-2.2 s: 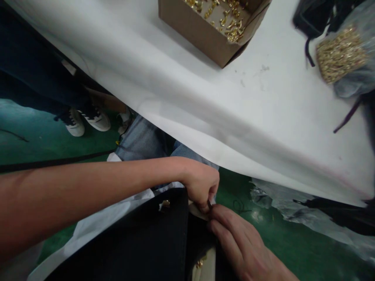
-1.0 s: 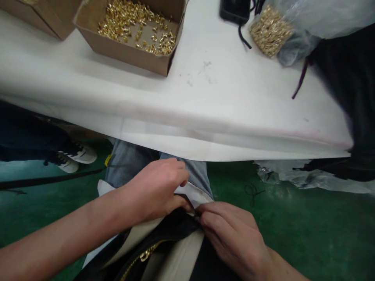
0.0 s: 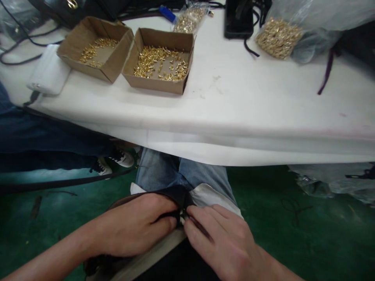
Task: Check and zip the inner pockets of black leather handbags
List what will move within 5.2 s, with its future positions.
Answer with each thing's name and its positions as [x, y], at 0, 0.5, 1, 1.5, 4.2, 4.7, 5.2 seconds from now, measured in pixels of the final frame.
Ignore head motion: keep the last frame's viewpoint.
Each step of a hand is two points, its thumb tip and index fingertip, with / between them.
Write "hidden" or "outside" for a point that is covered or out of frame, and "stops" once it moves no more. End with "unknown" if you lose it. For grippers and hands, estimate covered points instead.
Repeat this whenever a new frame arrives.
black leather flap handbag: [164, 250] [156, 248] [154, 251] [157, 253] [140, 234] [165, 262] outside
left hand: [176, 218]/[176, 230] [179, 196]/[152, 212] [176, 198]/[155, 217] [176, 205]/[158, 228] outside unknown
right hand: [198, 234]/[184, 226] [190, 235]/[177, 224] [186, 224]/[177, 228] [187, 225]/[178, 232] [179, 213]/[187, 224] [216, 273]/outside outside

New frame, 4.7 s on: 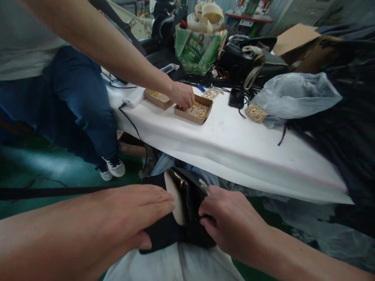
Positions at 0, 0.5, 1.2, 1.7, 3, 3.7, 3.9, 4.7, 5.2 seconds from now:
black leather flap handbag: [179, 209] [216, 203] [206, 205] [205, 194] [204, 197] [200, 193] [202, 195] [201, 194] [199, 193]
right hand: [209, 219]/[207, 225] [231, 219]/[228, 223] [215, 207]/[201, 204] [186, 194]/[180, 188] [189, 194]/[188, 190] [187, 192]/[188, 189] [190, 191]/[189, 192] [192, 196]/[183, 195] [186, 196]/[179, 197]

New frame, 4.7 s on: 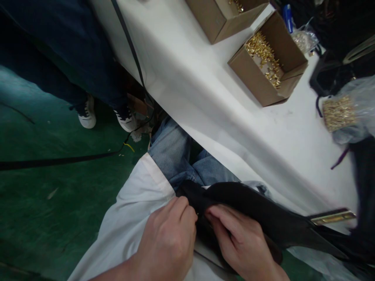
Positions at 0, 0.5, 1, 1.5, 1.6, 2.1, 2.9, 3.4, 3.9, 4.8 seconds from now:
black leather flap handbag: [240, 230] [238, 229] [234, 228] [237, 234] [237, 236] [236, 246] [239, 228] [242, 219] [239, 219] [236, 213]
left hand: [186, 218]/[195, 229] [182, 220]/[191, 228] [183, 223]/[192, 233] [180, 230]/[191, 245] [180, 232]/[191, 245] [188, 239]/[197, 237] [184, 221]/[202, 229] [185, 203]/[195, 202] [186, 198]/[191, 205] [186, 188]/[193, 194]
right hand: [216, 216]/[205, 215] [211, 218]/[200, 218] [212, 227]/[202, 218] [221, 239]/[204, 225] [222, 245]/[203, 228] [206, 258]/[199, 231] [209, 221]/[207, 231] [205, 209]/[200, 212] [202, 206]/[196, 208] [200, 201]/[194, 203]

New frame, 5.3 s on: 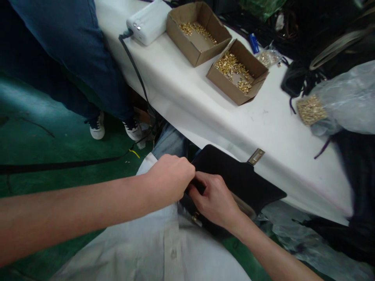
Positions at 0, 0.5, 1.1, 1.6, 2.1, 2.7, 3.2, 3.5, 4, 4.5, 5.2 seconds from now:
black leather flap handbag: [224, 195] [221, 194] [220, 194] [219, 195] [218, 195] [219, 194] stops
right hand: [192, 189]/[189, 191] [190, 184]/[187, 186] [188, 184]/[188, 187] [189, 183]/[184, 185] [191, 185]/[193, 192] [190, 183]/[186, 187] [190, 183]/[188, 188] [190, 183]/[188, 187] [191, 181]/[188, 185] [193, 182]/[194, 186] [191, 183]/[190, 187]

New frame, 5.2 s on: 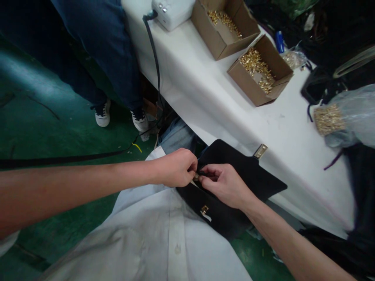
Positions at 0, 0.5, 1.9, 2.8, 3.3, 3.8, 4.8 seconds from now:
left hand: [190, 174]/[192, 179] [192, 173]/[192, 180] [190, 178]/[196, 175] [192, 176]/[194, 180] [193, 175]/[193, 180] [193, 175]/[193, 180] [196, 180]/[198, 180]
right hand: [199, 180]/[198, 184] [200, 180]/[199, 184] [203, 180]/[201, 184] [202, 183]/[200, 186] [202, 181]/[199, 183] [202, 182]/[199, 184] [208, 182]/[206, 186]

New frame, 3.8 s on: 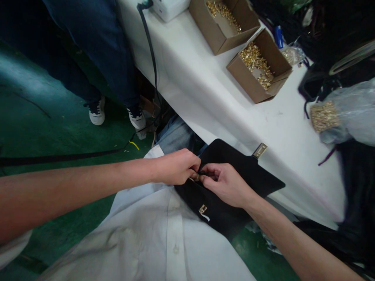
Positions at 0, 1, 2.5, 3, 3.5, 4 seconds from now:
black leather flap handbag: [226, 190] [230, 189] [230, 193] [231, 193] [231, 192] [238, 189]
left hand: [191, 174]/[192, 178] [195, 179]/[197, 179] [192, 180]/[203, 176] [194, 182]/[204, 177] [195, 182]/[204, 179] [227, 214]/[230, 175]
right hand: [201, 180]/[198, 182] [207, 180]/[205, 184] [202, 180]/[210, 192] [200, 181]/[203, 188] [202, 180]/[206, 187] [216, 168]/[218, 177]

